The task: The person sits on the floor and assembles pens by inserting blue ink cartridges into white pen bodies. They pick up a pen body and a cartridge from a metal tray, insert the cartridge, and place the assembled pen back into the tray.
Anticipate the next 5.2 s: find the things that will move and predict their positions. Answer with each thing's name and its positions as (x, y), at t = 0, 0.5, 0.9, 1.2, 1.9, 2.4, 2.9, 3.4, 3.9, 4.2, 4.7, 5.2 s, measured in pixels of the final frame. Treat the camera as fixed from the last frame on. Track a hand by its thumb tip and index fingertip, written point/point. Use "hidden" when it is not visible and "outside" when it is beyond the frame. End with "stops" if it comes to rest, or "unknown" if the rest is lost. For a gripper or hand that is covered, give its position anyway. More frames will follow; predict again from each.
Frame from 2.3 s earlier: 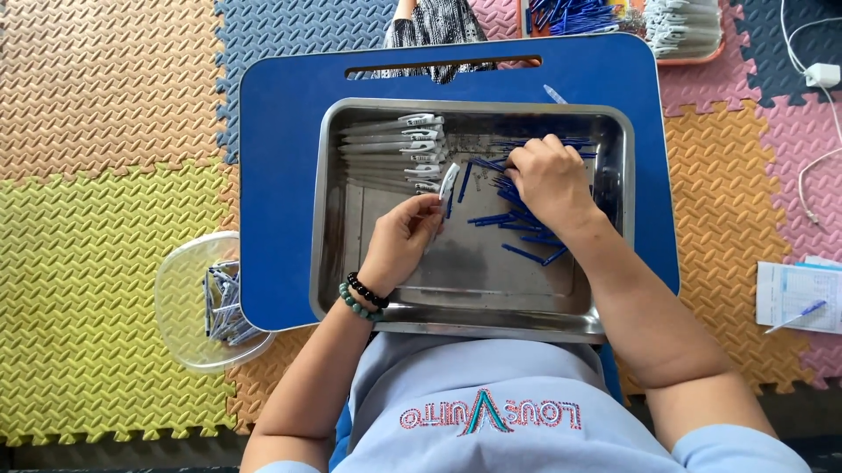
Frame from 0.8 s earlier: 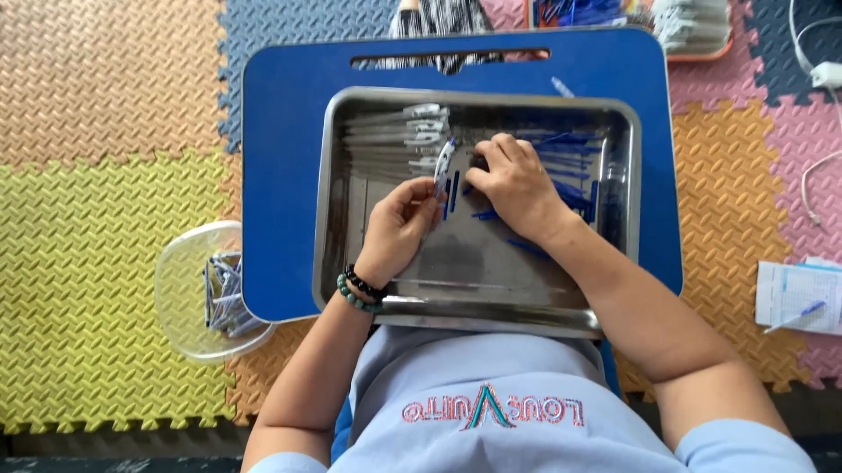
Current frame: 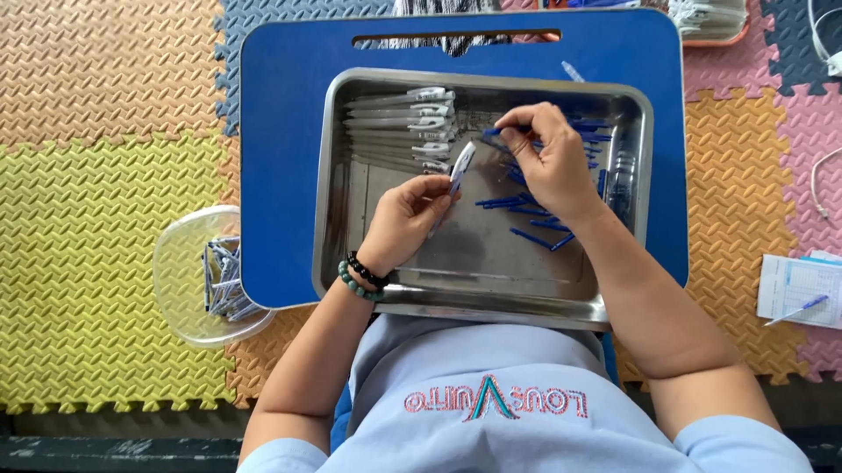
white pen body: (453, 185) (459, 184) (466, 182) (465, 184) (468, 182) (466, 185) (468, 185) (218, 221) hidden hidden hidden hidden
left hand: (449, 198)/(455, 183) (447, 199)/(456, 184) (451, 199)/(460, 184) (451, 198)/(460, 184) (454, 198)/(462, 184) (453, 202)/(460, 187) (452, 204)/(459, 188) (219, 236)/(216, 227) (388, 123)/(394, 101) (440, 131)/(428, 100) (433, 136)/(417, 106) (414, 143)/(411, 121)
right hand: (503, 127)/(502, 128) (495, 139)/(497, 130) (508, 127)/(504, 121) (510, 130)/(502, 127) (492, 147)/(487, 151) (491, 149)/(488, 159) (492, 153)/(485, 147) (505, 176)/(509, 171) (503, 139)/(498, 133) (506, 137)/(504, 131) (506, 133)/(499, 128) (501, 133)/(494, 129)

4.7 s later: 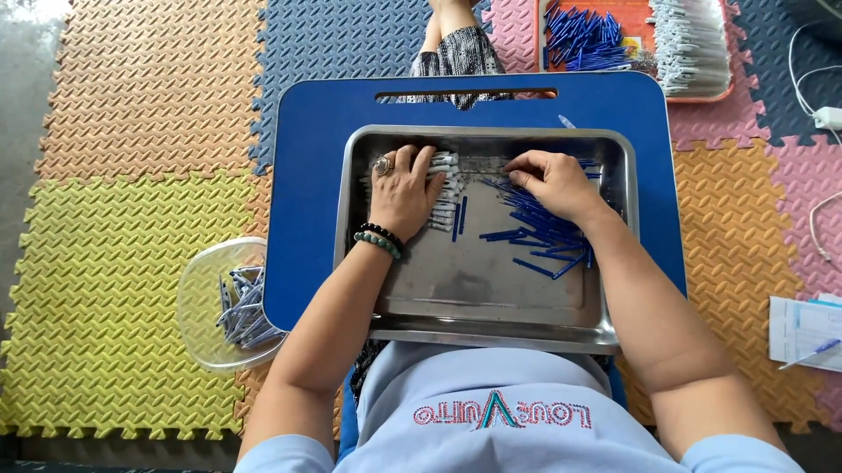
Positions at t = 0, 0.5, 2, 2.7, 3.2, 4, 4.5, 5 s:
white pen body: hidden hidden (475, 257) (470, 253) (467, 246) (458, 236) (459, 242) (461, 255)
left hand: (445, 176)/(431, 150) (428, 181)/(426, 162) (484, 254)/(487, 217) (477, 247)/(483, 206) (471, 241)/(481, 203) (452, 215)/(446, 180) (465, 228)/(466, 191) (473, 242)/(482, 209)
right hand: (510, 173)/(505, 169) (506, 174)/(500, 170) (481, 216)/(482, 206) (564, 151)/(578, 121) (548, 201)/(551, 196) (543, 190)/(544, 187) (537, 184)/(539, 186) (543, 179)/(544, 180)

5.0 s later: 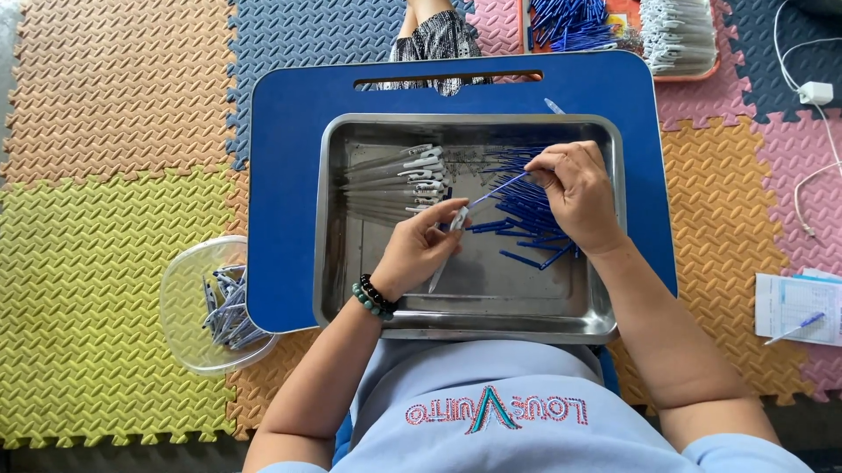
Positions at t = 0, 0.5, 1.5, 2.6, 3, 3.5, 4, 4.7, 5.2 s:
white pen body: (447, 248) (452, 235) (448, 229) (452, 211) (458, 212) (463, 214) (464, 213) (467, 207) (471, 207)
left hand: (459, 235)/(466, 200) (460, 228)/(461, 184) (444, 211)/(437, 178) (461, 216)/(462, 190) (458, 217)/(465, 198) (457, 225)/(469, 192) (455, 225)/(464, 197) (457, 218)/(465, 200) (458, 220)/(467, 210)
right hand: (528, 167)/(529, 169) (497, 204)/(491, 194) (491, 204)/(483, 185) (483, 187)/(477, 172) (482, 194)/(479, 186) (496, 172)/(494, 158) (497, 175)/(490, 166) (500, 167)/(493, 166) (499, 174)/(489, 177)

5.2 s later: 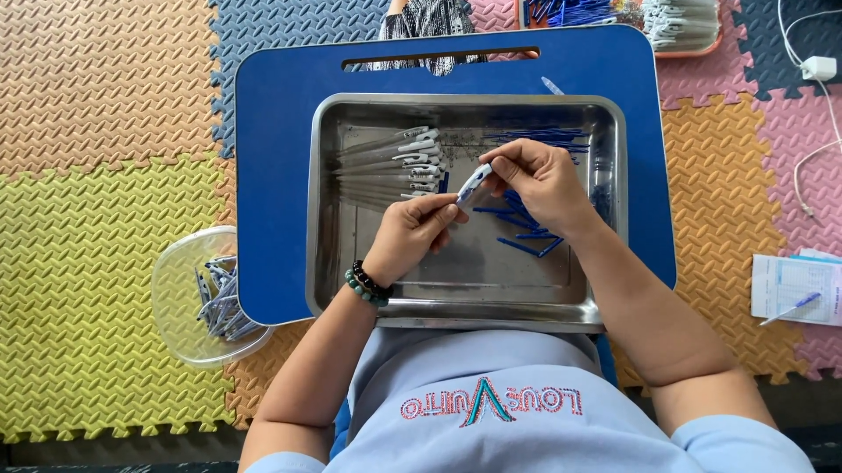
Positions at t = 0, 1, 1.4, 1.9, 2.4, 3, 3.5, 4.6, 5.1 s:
white pen body: (464, 193) (214, 287) hidden hidden hidden hidden hidden hidden hidden
white pen body: hidden hidden hidden hidden (449, 189) (434, 197) (436, 191) (449, 208) (455, 207)
left hand: (452, 207)/(461, 196) (229, 289)/(218, 280) (351, 182)/(358, 170) (391, 183)/(395, 174) (436, 204)/(444, 180) (440, 217)/(433, 185) (447, 205)/(433, 183) (451, 214)/(451, 185) (454, 220)/(456, 191)
right hand: (493, 158)/(483, 160) (480, 166)/(489, 168) (474, 177)/(479, 182) (467, 179)/(469, 173) (477, 174)/(474, 169) (470, 181)/(460, 180) (458, 194)/(451, 187) (475, 167)/(481, 156) (469, 173)/(474, 163)

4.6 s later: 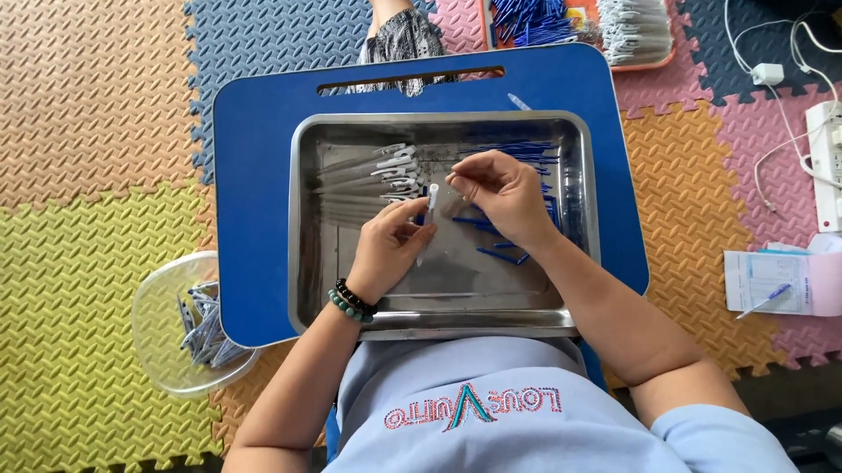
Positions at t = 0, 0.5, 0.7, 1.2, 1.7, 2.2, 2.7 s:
white pen body: (426, 221) (432, 219) (432, 220) (435, 218) (432, 214) (416, 207) (417, 212)
right hand: (448, 181)/(452, 170) (442, 187)/(446, 177) (441, 192)/(443, 185) (449, 184)/(450, 185) (453, 180)/(450, 177) (497, 187)/(501, 181) (494, 191)/(502, 182)

